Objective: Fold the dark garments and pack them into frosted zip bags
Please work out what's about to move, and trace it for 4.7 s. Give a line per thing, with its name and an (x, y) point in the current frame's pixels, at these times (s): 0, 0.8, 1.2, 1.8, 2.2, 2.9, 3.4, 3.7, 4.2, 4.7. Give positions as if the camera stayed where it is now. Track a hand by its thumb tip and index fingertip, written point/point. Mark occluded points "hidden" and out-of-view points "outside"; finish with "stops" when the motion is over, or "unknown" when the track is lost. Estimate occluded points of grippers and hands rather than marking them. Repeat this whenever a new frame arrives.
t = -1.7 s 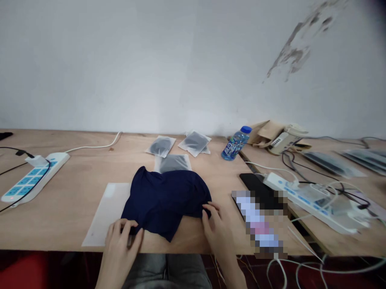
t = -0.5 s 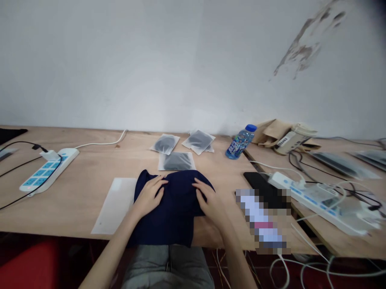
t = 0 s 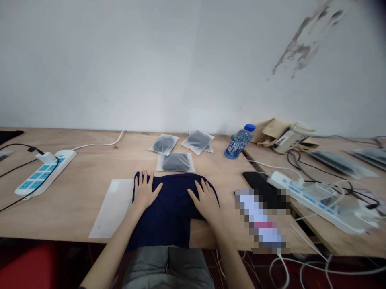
navy garment: (169, 207) (163, 228) stops
frosted zip bag: (176, 162) (174, 160) (179, 182) (172, 215) (173, 215) (173, 215) (168, 204) (174, 207) (164, 215) (161, 203)
black garment: hidden hidden hidden hidden hidden hidden hidden (175, 209) (163, 214) (166, 201)
left hand: (162, 185)/(153, 171) (162, 185)/(153, 171) (143, 169)/(145, 165) (186, 183)/(189, 186) (186, 182)/(185, 186) (161, 195)/(161, 199) (137, 190)/(137, 192) (149, 196)/(150, 194) (145, 204)/(147, 203) (141, 200)/(141, 193)
right hand: (191, 189)/(195, 181) (187, 152)/(189, 160) (203, 175)/(203, 183) (189, 190)/(190, 190) (188, 185)/(188, 191) (195, 189)/(194, 194) (201, 198)/(199, 199) (207, 215)/(200, 207) (174, 217)/(171, 212) (176, 194)/(175, 198)

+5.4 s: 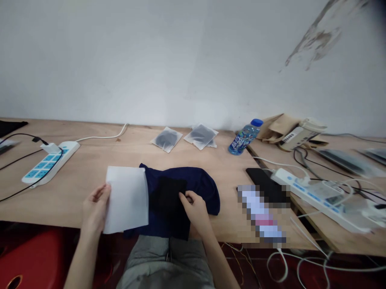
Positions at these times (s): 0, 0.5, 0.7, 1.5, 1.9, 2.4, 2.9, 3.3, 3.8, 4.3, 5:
frosted zip bag: (127, 198) (115, 197) (118, 198) (113, 198) stops
black garment: (168, 197) (169, 197) (170, 197) (170, 203) (178, 186) (177, 185) (183, 192) (182, 238) (181, 197) (177, 198) (177, 203)
left hand: (111, 186)/(108, 185) (102, 186)/(97, 181) (109, 187)/(102, 181) (150, 199)/(150, 201) (157, 201)/(152, 204) (162, 196)/(156, 191) (127, 186)/(122, 180) (116, 209)/(118, 198) (144, 188)/(147, 183) (165, 214)/(162, 212) (156, 216)/(151, 207)
right hand: (181, 192)/(181, 199) (183, 195)/(184, 198) (187, 194)/(188, 190) (188, 185)/(185, 193) (202, 178)/(203, 169) (194, 171)/(189, 167) (233, 187)/(229, 186) (258, 231)/(253, 219) (211, 183)/(211, 178) (215, 221)/(217, 212) (227, 219)/(226, 212)

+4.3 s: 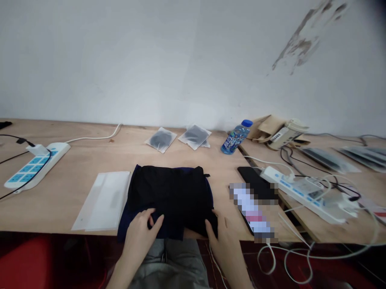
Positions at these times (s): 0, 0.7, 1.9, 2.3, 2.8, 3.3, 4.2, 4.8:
black garment: (172, 198) (172, 203) (189, 182) stops
frosted zip bag: (195, 136) (195, 136) (195, 136) (183, 137) (159, 194) (155, 197) (159, 200) (159, 199)
left hand: (160, 215)/(156, 213) (150, 217)/(146, 208) (150, 185)/(147, 172) (149, 184)/(148, 172) (166, 233)/(168, 247) (171, 217)/(169, 230) (165, 223)/(169, 241) (140, 194)/(142, 197)
right hand: (208, 220)/(210, 211) (219, 216)/(219, 210) (194, 141)/(194, 143) (192, 143)/(194, 147) (174, 204)/(174, 212) (172, 208)/(173, 219) (183, 179)/(181, 174) (170, 197)/(177, 207)

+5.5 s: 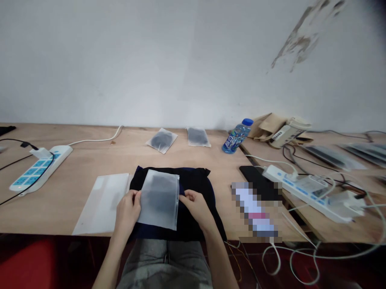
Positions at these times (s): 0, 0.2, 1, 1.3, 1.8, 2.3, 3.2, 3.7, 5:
frosted zip bag: (159, 198) (141, 193) (96, 204) (91, 206) stops
navy garment: (166, 198) (173, 200) (171, 200) (170, 199) (169, 200) (157, 185) (166, 203) (188, 200) (173, 208)
left hand: (138, 192)/(140, 196) (118, 190)/(118, 191) (71, 207)/(65, 205) (108, 202)/(106, 198) (160, 192)/(158, 191) (171, 202)/(172, 192) (144, 210)/(146, 211) (164, 211)/(158, 213) (148, 195)/(150, 185)
right hand: (179, 195)/(184, 202) (185, 197)/(187, 202) (187, 203)/(184, 194) (180, 183)/(182, 180) (181, 186)/(179, 185) (177, 180)/(173, 177) (183, 196)/(184, 195) (224, 204)/(230, 198) (198, 190)/(192, 183)

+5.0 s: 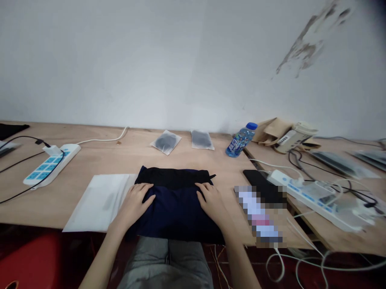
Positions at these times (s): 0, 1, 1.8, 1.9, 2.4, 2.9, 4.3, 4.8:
navy garment: (175, 209) (180, 222) (176, 203) stops
frosted zip bag: (166, 142) (166, 142) (166, 142) (166, 142) (166, 142) hidden (167, 190) (168, 192)
left hand: (152, 194)/(153, 184) (107, 206)/(110, 203) (159, 182)/(159, 171) (162, 187)/(162, 175) (168, 204)/(164, 181) unknown
right hand: (200, 191)/(195, 185) (268, 215)/(263, 207) (197, 178)/(194, 172) (194, 182)/(191, 175) (189, 177)/(188, 174) unknown

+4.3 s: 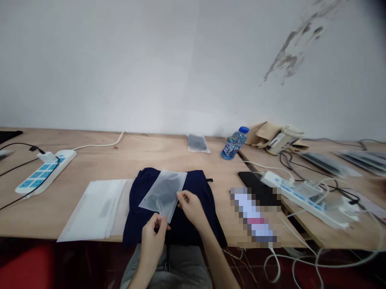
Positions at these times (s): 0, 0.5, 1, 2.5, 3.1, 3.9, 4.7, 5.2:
frosted zip bag: (164, 193) (165, 196) (166, 197) (92, 206) stops
navy garment: hidden hidden (170, 198) (173, 202) (171, 201) (181, 201) (178, 209) (176, 209)
left hand: (166, 214)/(166, 226) (165, 217)/(162, 235) (150, 187)/(153, 189) (72, 208)/(62, 206) (149, 212)/(152, 209) (165, 200)/(161, 199) (129, 212)/(126, 204) (131, 218)/(136, 212)
right hand: (177, 193)/(178, 201) (188, 175)/(188, 171) (178, 192)/(182, 194) (181, 208)/(182, 199) (183, 196)/(182, 196) (207, 193)/(204, 187) (219, 209)/(225, 198) (221, 210)/(217, 200)

